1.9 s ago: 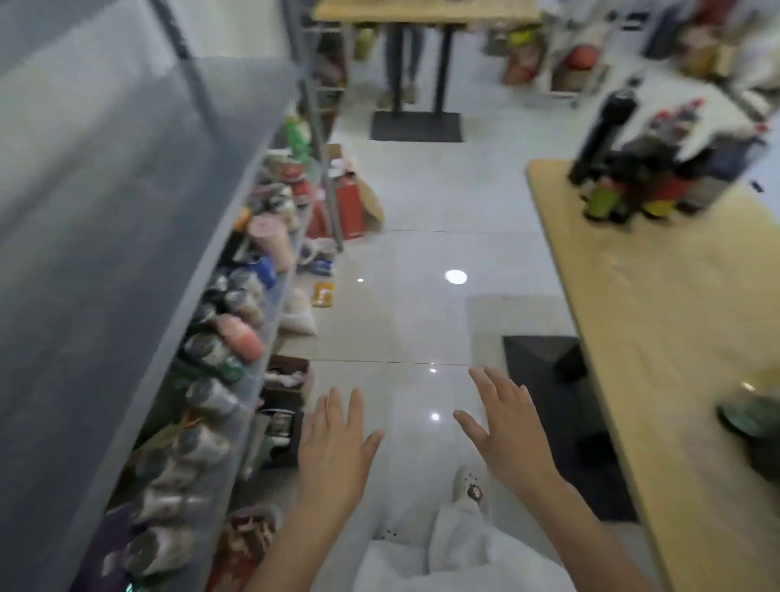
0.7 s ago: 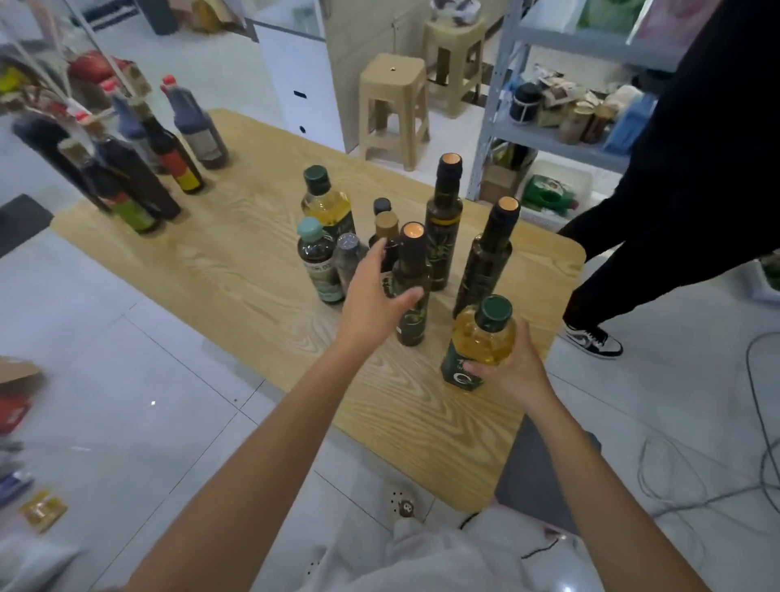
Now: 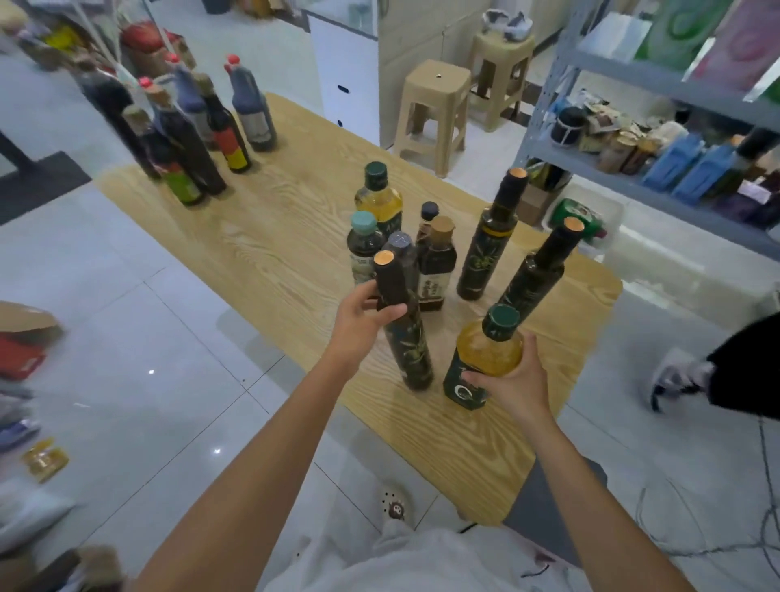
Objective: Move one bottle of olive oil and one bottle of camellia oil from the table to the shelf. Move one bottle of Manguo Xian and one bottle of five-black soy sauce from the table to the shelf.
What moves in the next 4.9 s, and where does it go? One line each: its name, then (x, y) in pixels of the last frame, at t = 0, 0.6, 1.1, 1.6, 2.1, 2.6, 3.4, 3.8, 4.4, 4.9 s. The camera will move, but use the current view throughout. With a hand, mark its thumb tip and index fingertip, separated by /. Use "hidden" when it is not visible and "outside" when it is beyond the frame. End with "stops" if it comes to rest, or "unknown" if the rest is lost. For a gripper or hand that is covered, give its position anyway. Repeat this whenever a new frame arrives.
tall dark olive oil bottle: (403, 325) outside hidden hidden hidden hidden hidden hidden hidden hidden
green-label camellia oil bottle: (484, 358) outside hidden hidden hidden hidden hidden hidden hidden hidden
left hand: (403, 306)/(401, 284) outside unknown
right hand: (459, 372)/(505, 327) outside unknown

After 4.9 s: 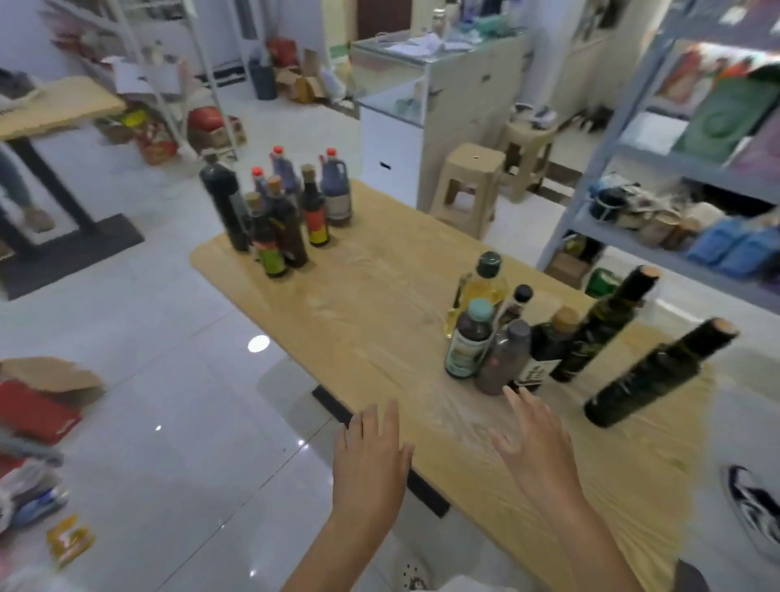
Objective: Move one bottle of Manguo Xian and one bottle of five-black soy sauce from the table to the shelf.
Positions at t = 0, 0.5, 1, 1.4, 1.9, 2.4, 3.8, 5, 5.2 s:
Manguo Xian bottle with mint cap: (469, 339) (469, 339) (478, 330) (478, 334) (477, 338) (484, 344) (300, 311) hidden hidden
five-black soy sauce bottle: (505, 356) (505, 356) (507, 353) (513, 360) (503, 361) (520, 373) (363, 299) hidden hidden
left hand: (410, 468)/(390, 420) (476, 374)/(458, 331) (482, 327)/(478, 286) (486, 329)/(481, 302) (475, 347)/(479, 310) (485, 361)/(497, 321) (304, 273)/(292, 255) unknown
right hand: (490, 421)/(509, 381) (524, 383)/(549, 351) (502, 334)/(530, 326) (503, 352)/(519, 339) (472, 357)/(523, 336) (492, 374)/(527, 347) (337, 281)/(339, 258) unknown

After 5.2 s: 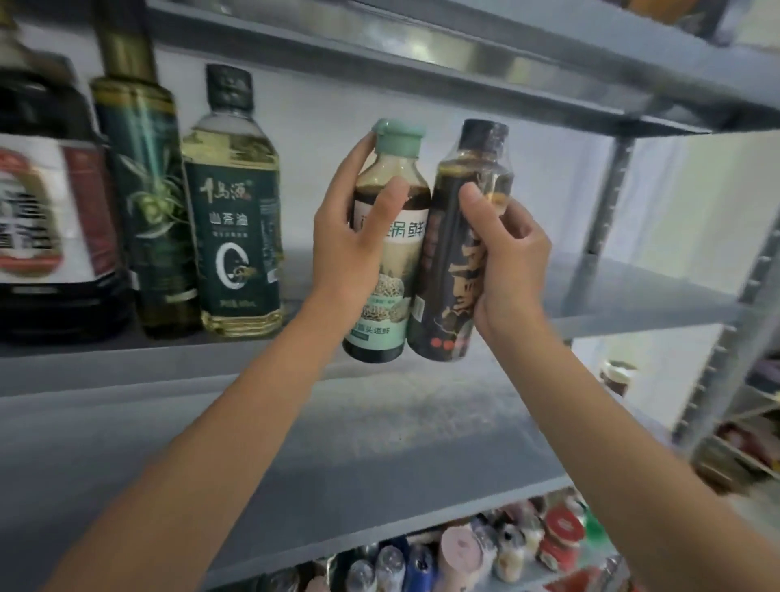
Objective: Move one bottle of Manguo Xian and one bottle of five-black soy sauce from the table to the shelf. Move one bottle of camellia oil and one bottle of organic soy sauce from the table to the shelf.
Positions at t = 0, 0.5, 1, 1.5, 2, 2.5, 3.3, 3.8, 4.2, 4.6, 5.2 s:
Manguo Xian bottle with mint cap: (388, 247) (341, 232) (333, 229) stops
five-black soy sauce bottle: (459, 244) (400, 238) (397, 235) (393, 233) (388, 227) stops
left hand: (405, 181)/(380, 137) (352, 187)/(319, 166) (347, 303)/(307, 269) (343, 299)/(304, 285) (379, 518)/(378, 453) outside unknown
right hand: (457, 196)/(460, 207) (389, 198)/(391, 204) (370, 314)/(388, 268) (370, 304)/(395, 274) (422, 473)/(445, 434) outside unknown

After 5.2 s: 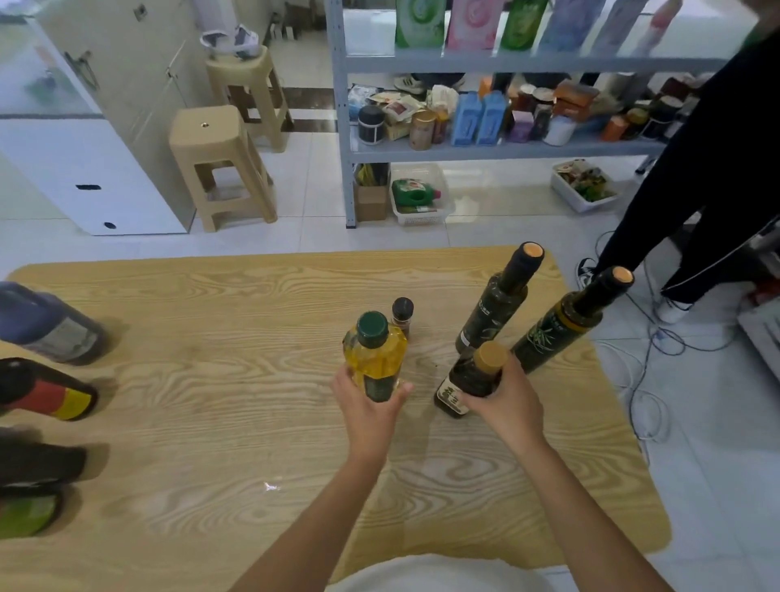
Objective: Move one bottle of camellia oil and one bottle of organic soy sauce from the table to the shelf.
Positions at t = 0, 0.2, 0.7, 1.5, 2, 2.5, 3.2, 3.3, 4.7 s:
green-label camellia oil bottle: (374, 355) (375, 345) (366, 421) outside hidden hidden hidden hidden hidden
organic soy sauce bottle with gold cap: (469, 380) (467, 379) (453, 410) outside hidden hidden hidden hidden hidden
left hand: (413, 382)/(357, 356) (409, 368)/(367, 343) (393, 443)/(360, 408) outside unknown
right hand: (453, 391)/(483, 358) (451, 394)/(480, 361) (443, 416)/(455, 380) outside unknown

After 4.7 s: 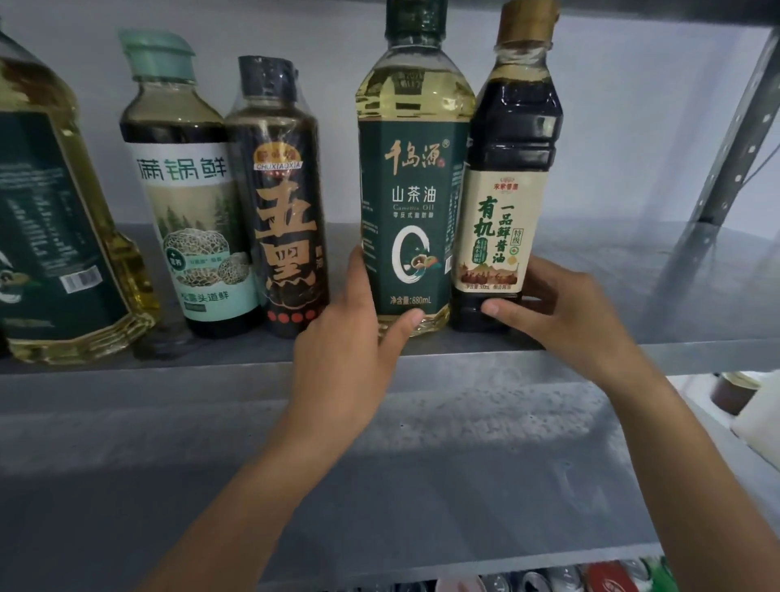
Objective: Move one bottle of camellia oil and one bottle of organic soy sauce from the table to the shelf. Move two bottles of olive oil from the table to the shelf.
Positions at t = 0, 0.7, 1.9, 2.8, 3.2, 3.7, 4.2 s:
left hand: (418, 303)/(371, 235) outside/(370, 590) unknown
right hand: (480, 307)/(480, 258) outside unknown

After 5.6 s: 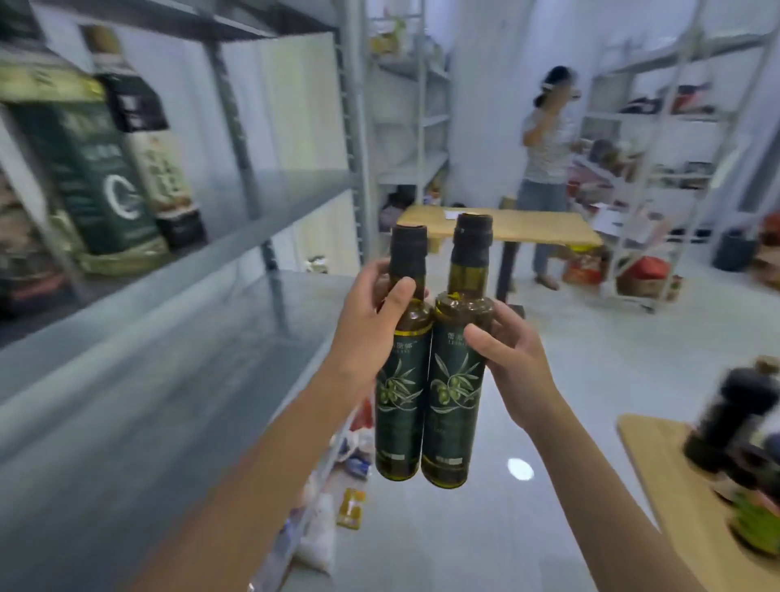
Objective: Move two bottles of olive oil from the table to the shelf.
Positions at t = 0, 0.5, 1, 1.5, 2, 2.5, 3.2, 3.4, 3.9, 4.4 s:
tall dark olive oil bottle: (403, 360) (303, 201) (251, 108) (195, 99) (196, 114) (180, 114) (188, 107) (190, 114) hidden hidden
tall dark olive oil bottle: (458, 358) (349, 197) (287, 94) (244, 101) (239, 109) (216, 110) (218, 106) (220, 111) hidden hidden
left hand: (411, 278)/(411, 267) (296, 132)/(288, 125) (262, 19)/(249, 20) (209, 11)/(183, 7) (223, 101)/(174, 75) (241, 197)/(189, 161) (246, 209)/(196, 181) (278, 259)/(247, 235) (382, 428)/(369, 403) (599, 472)/(602, 433)
right hand: (462, 329)/(454, 303) (353, 175)/(348, 152) (294, 58)/(287, 45) (249, 74)/(246, 63) (252, 174)/(241, 151) (239, 188)/(226, 164) (247, 199)/(239, 171) (296, 237)/(284, 216) (443, 403)/(450, 384) (701, 547)/(747, 541)

